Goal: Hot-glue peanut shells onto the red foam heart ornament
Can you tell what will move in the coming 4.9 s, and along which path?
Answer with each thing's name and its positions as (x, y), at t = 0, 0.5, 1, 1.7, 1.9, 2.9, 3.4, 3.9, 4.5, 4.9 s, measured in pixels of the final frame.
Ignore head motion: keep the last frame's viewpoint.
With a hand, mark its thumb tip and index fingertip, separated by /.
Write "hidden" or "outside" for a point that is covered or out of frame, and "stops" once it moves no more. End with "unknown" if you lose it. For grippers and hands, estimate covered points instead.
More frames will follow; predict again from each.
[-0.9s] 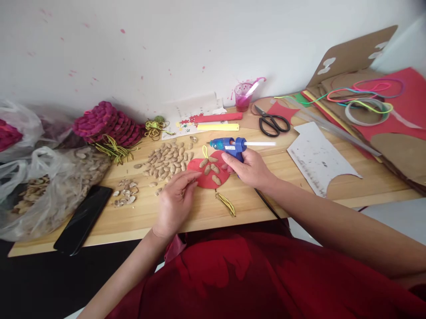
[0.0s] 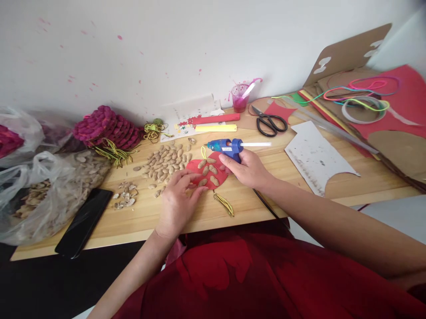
blue hot glue gun: (229, 146) (229, 147) (241, 152) (249, 179) (248, 180) (245, 174) (246, 173) (245, 174) (249, 189) (247, 189)
peanut shell half: (203, 183) (204, 183) (188, 177) (191, 184) (193, 185) (190, 184) stops
left hand: (204, 185)/(201, 175) (203, 182)/(200, 184) (186, 176)/(186, 183) (189, 185)/(190, 193) (190, 184)/(191, 194) (186, 184)/(189, 192) (186, 183)/(189, 191) (187, 183)/(189, 191) (186, 180)/(184, 189) (187, 181)/(184, 190)
right hand: (219, 155)/(221, 161) (219, 156)/(217, 158) (234, 159)/(227, 169) (238, 191)/(222, 196) (238, 194)/(227, 201) (232, 185)/(241, 211) (234, 183)/(242, 207) (234, 185)/(236, 201) (238, 201)/(239, 214) (236, 202)/(248, 222)

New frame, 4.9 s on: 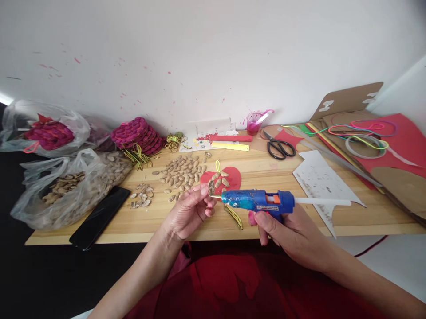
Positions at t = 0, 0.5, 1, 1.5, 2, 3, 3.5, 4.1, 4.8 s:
blue hot glue gun: (262, 201) (261, 201) (262, 200) (261, 193) (244, 159) (245, 163) stops
peanut shell half: (211, 189) (211, 189) (210, 187) (209, 188) (214, 192) (219, 190) stops
left hand: (210, 188)/(204, 196) (209, 189)/(203, 196) (208, 187)/(204, 194) (208, 188)/(205, 194) (214, 193)/(211, 195) (218, 191)/(216, 192) (218, 191)/(216, 193) (213, 187)/(216, 189) (216, 191)/(220, 190)
right hand: (254, 211)/(261, 232) (252, 210)/(259, 229) (253, 209)/(260, 230) (252, 201)/(254, 215) (239, 159)/(235, 171) (238, 163)/(233, 173) (239, 163)/(234, 176) stops

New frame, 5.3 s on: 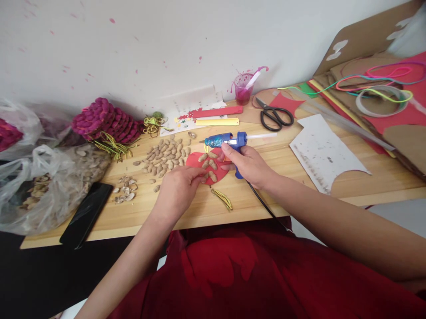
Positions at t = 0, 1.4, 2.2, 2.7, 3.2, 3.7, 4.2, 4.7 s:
left hand: (201, 177)/(208, 173) (204, 187)/(218, 177) (207, 189)/(220, 177) (210, 191)/(219, 176) (187, 186)/(206, 168) (204, 192)/(218, 176) stops

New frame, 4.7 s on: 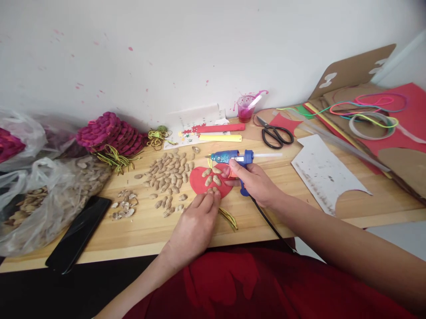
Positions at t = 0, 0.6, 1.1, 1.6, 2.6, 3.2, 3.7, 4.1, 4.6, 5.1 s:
blue hot glue gun: (236, 159) (236, 159) (235, 158) (235, 158) (239, 155) (240, 155) (241, 153) (246, 151) stops
left hand: (207, 211)/(220, 192) (209, 212)/(219, 192) (207, 213)/(219, 192) (207, 212)/(220, 193) (208, 210)/(220, 193) (202, 197)/(197, 180) (210, 189)/(204, 171) (216, 183)/(207, 159) (226, 188)/(214, 159) (226, 188)/(211, 158)
right hand: (228, 159)/(227, 173) (227, 159)/(227, 174) (227, 159)/(225, 171) (227, 158)/(226, 173) (232, 153)/(229, 168) (232, 154)/(230, 166) (237, 152)/(227, 169) (228, 172)/(227, 168) (230, 172)/(232, 164) (229, 171)/(231, 165)

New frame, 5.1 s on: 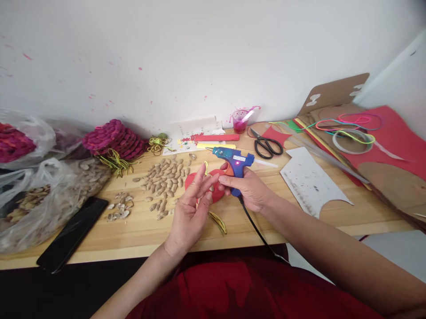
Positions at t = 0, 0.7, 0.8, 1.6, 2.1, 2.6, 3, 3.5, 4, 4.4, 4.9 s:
blue hot glue gun: (236, 159) (236, 159) (235, 159) (235, 159) (234, 160) (232, 163) (228, 166) (237, 158) stops
left hand: (215, 193)/(204, 164) (217, 196)/(208, 167) (216, 196)/(208, 167) (213, 192)/(206, 169) (211, 191)/(202, 166) (219, 188)/(219, 188) (208, 190)/(208, 193) (113, 201)/(119, 202) (114, 199)/(116, 196) (157, 190)/(160, 188) (192, 191)/(191, 177)
right hand: (218, 177)/(221, 171) (218, 179)/(221, 175) (218, 180)/(220, 175) (220, 183)/(219, 173) (217, 181)/(217, 178) (216, 185)/(216, 177) (215, 188)/(215, 183) (222, 171)/(225, 170) stops

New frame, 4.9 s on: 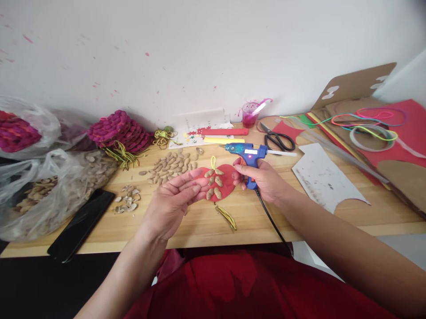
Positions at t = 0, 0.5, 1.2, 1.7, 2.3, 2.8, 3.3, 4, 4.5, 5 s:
left hand: (204, 186)/(201, 172) (191, 189)/(187, 180) (179, 170)/(175, 154) (200, 159)/(205, 155) (219, 192)/(228, 190) unknown
right hand: (233, 166)/(235, 167) (234, 166)/(236, 167) (238, 161)/(237, 163) (238, 158)/(237, 161) (237, 159)/(238, 160) stops

